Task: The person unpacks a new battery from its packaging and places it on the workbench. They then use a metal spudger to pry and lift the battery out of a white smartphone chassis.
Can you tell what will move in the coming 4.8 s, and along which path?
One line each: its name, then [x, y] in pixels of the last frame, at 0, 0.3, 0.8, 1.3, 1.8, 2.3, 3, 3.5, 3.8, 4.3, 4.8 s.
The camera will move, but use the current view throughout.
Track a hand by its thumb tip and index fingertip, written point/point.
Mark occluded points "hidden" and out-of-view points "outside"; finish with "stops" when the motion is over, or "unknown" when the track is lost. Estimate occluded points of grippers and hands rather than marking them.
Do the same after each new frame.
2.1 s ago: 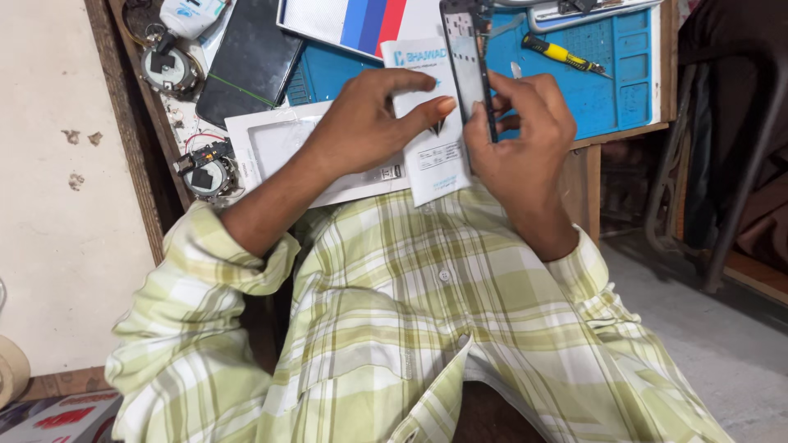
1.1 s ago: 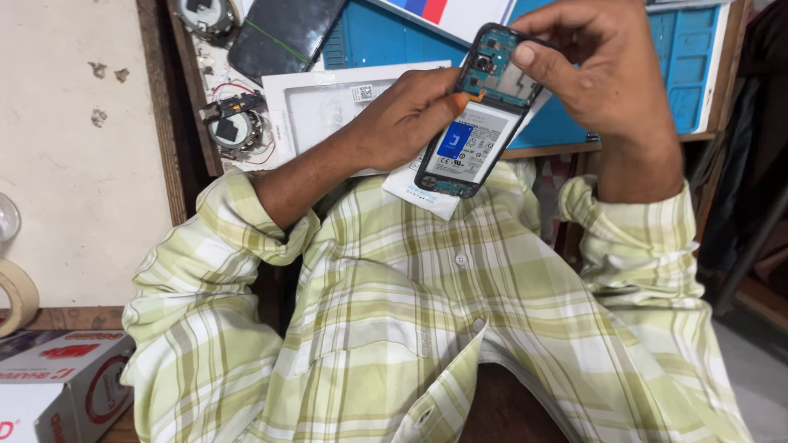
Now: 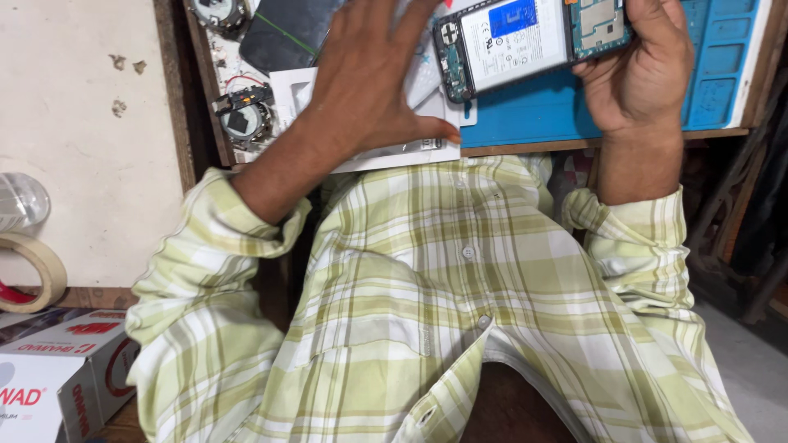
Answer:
opened smartphone with exposed battery: [536, 39] [521, 41] [514, 44] [513, 41] [568, 18] [556, 31] [529, 47] [510, 54] [562, 17] [588, 10] outside
white Bhajwad HD+ protective sleeve: [422, 80] [319, 97] [314, 102] [311, 100] [414, 66] [427, 75] [441, 91] [439, 97] [426, 38] [466, 39] [534, 103]
left hand: [446, 136]/outside [458, 111]/[451, 1] [447, 109]/[439, 9] [456, 108]/outside [439, 111]/outside [439, 118]/[435, 15] [447, 132]/[461, 19] [441, 134]/[469, 7] [390, 87]/outside [440, 66]/outside [455, 135]/[542, 138]
right hand: outside/[615, 2] outside [635, 5]/[601, 11] [626, 16]/[586, 18] outside/[639, 6] [674, 7]/[628, 18] [631, 6]/[588, 13] [609, 25]/[572, 22] outside/[625, 1] outside outside

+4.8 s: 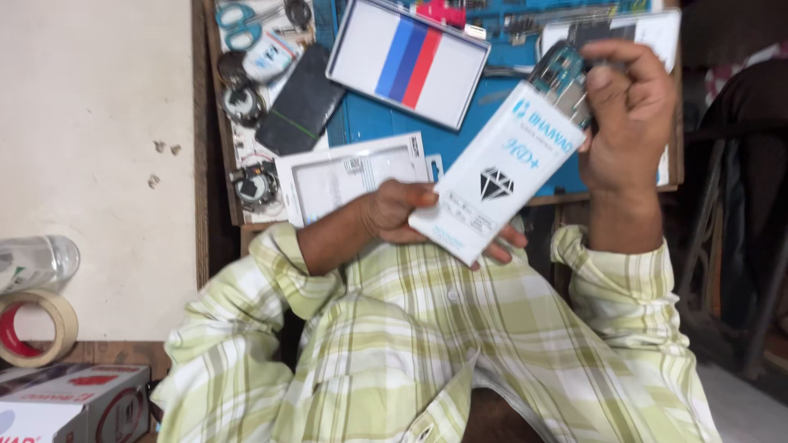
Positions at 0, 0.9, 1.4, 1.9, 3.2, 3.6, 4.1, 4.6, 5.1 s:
opened smartphone with exposed battery: [561, 80] [495, 116] hidden hidden hidden hidden hidden hidden hidden
white Bhajwad HD+ protective sleeve: [499, 175] [474, 194] [481, 197] [539, 143] [427, 73] [436, 71] [449, 69] [464, 67] [431, 70]
inner box tray with blue and red stripes: [409, 62] [409, 62] [409, 62] hidden [421, 84] [453, 112] [453, 112] [453, 112] [434, 74]
white outer box with clear window: [353, 180] [353, 180] [353, 180] [353, 180] hidden [395, 67] [401, 111] [401, 125] [304, 90]
left hand: [438, 200]/[510, 201] [497, 220]/[518, 168] [523, 173]/[539, 118] [445, 209]/[442, 112] unknown
right hand: [597, 75]/[583, 64] [519, 114]/[518, 96] [509, 167]/[532, 125] [562, 121]/[610, 78] [462, 110]/[483, 94] [495, 63]/[502, 26] [492, 96]/[487, 95] [471, 115]/[462, 112] [456, 124]/[467, 49]

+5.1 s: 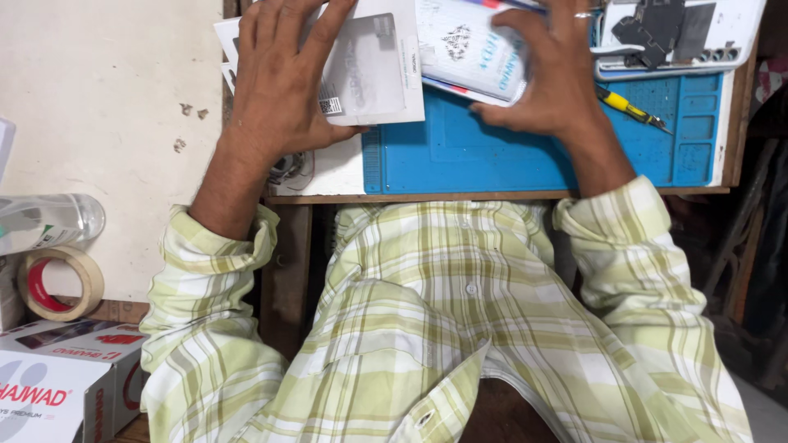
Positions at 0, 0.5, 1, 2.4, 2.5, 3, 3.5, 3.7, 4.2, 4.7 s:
white Bhajwad HD+ protective sleeve: [468, 47] [551, 55] [550, 109] [543, 66] [551, 65] [515, 89] [548, 103] [512, 162] [504, 176] [515, 192]
inner box tray with blue and red stripes: [470, 52] [551, 47] [559, 93] [595, 46] [602, 45] [569, 69] [574, 48] hidden hidden hidden
white outer box with clear window: [339, 64] [355, 67] [377, 85] [508, 70] [517, 73] [533, 90] [532, 114] [499, 157] [499, 170] [517, 178]
left hand: [365, 128]/[345, 1] [387, 139]/outside [392, 148]/[409, 12] [522, 132]/outside [536, 135]/outside [534, 149]/outside [548, 111]/outside [536, 113]/[529, 45] [520, 133]/[516, 88] [545, 138]/[544, 99]
right hand: [488, 106]/[509, 26] [557, 116]/[621, 35] [573, 157]/[624, 105] [578, 102]/[602, 48] [602, 85]/[630, 32] [568, 126]/[639, 33] [616, 43]/[616, 36] [598, 37]/[595, 40] [625, 53]/[614, 43] [587, 118]/[584, 123]

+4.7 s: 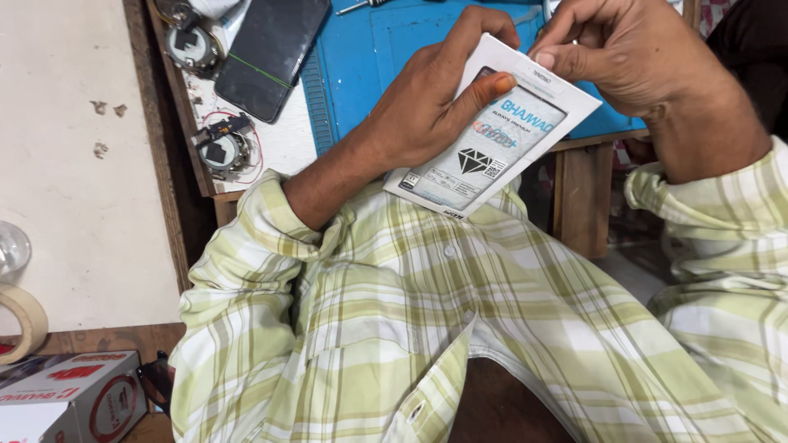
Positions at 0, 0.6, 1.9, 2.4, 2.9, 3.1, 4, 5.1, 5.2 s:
white Bhajwad HD+ protective sleeve: [486, 148] [500, 51] hidden hidden hidden hidden hidden hidden hidden
white outer box with clear window: [489, 130] [496, 68] hidden hidden hidden hidden hidden hidden hidden
grey and white toothbrush: outside outside outside outside outside [483, 8] hidden outside outside
black and white precision screwdriver: [364, 4] [364, 4] [364, 4] [364, 4] [364, 4] [364, 4] outside outside outside
right hand: [552, 58]/[549, 65] outside/[562, 12] unknown

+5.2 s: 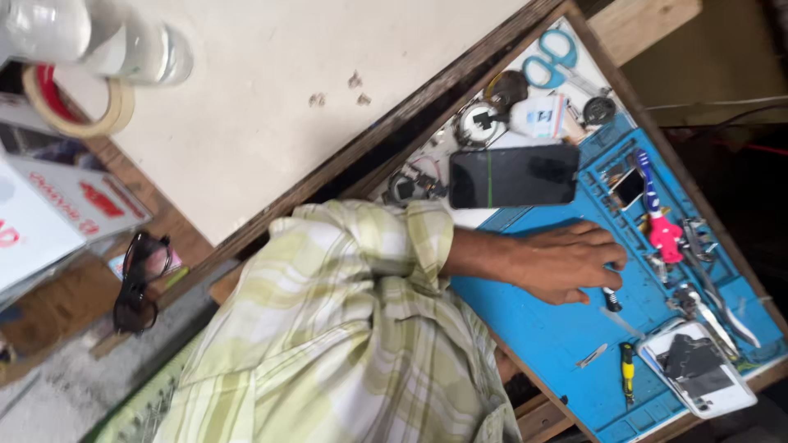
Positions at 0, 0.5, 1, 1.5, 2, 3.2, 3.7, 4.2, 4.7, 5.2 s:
grey and white toothbrush: [720, 302] [720, 302] [720, 302] hidden hidden hidden hidden hidden hidden [531, 269]
black and white precision screwdriver: [608, 293] [604, 287] [600, 293] [577, 282] [590, 253] [583, 248] [591, 251] [600, 255] [603, 236] [574, 201]
small metal scalpel blade: [592, 356] [592, 356] [592, 356] [592, 356] [592, 356] [622, 421] [627, 418] [632, 414] stops
thin translucent plastic strip: [622, 322] [622, 322] [622, 322] [622, 322] [622, 322] [612, 330] [649, 289] [632, 270] hidden hidden
left hand: [578, 306]/[610, 292] [575, 318]/[607, 303] [564, 320]/[593, 305] [541, 288]/[572, 279] [565, 253]/[585, 253] [589, 317]/[596, 317] [623, 291]/[631, 286] [580, 271]/[607, 258] [616, 249]/[632, 237] [627, 226]/[616, 212]
right hand: [501, 321]/[521, 313] [511, 314]/[536, 310] [525, 311]/[553, 311] [455, 395]/[478, 374] [552, 363]/[580, 374] [614, 409]/[622, 410] [601, 403]/[622, 404] [638, 380]/[654, 380] [675, 379]/[679, 380] [522, 306]/[543, 285]

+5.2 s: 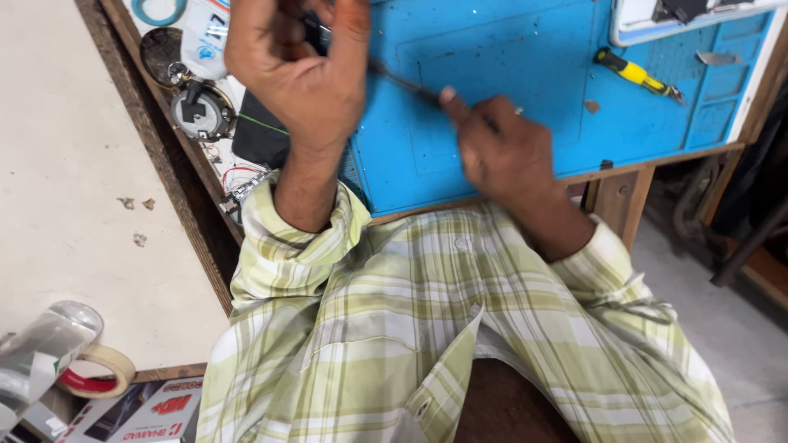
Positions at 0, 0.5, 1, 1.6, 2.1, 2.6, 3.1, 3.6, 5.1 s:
grey and white toothbrush: [425, 95] [455, 85] [478, 92] [468, 105] [550, 42] outside outside outside [517, 113]
black and white precision screwdriver: [318, 27] hidden hidden outside outside [475, 21] [450, 26] [450, 26] hidden
thin translucent plastic strip: hidden hidden hidden hidden outside [486, 58] [571, 34] hidden hidden
white smartphone chassis with black cover pieces: [689, 10] [689, 10] [689, 10] [689, 10] [689, 10] [689, 10] [689, 10] outside [493, 101]
left hand: outside outside outside outside [416, 24]/outside [484, 74]/[486, 26] [529, 88]/[546, 61] [499, 101]/[525, 82] [418, 70]/[414, 56]
right hand: [468, 125]/[449, 93] [485, 135]/[480, 96] [496, 149]/[496, 111] [497, 152]/[493, 111] [552, 98]/[562, 49] outside outside outside [550, 123]/[542, 99]

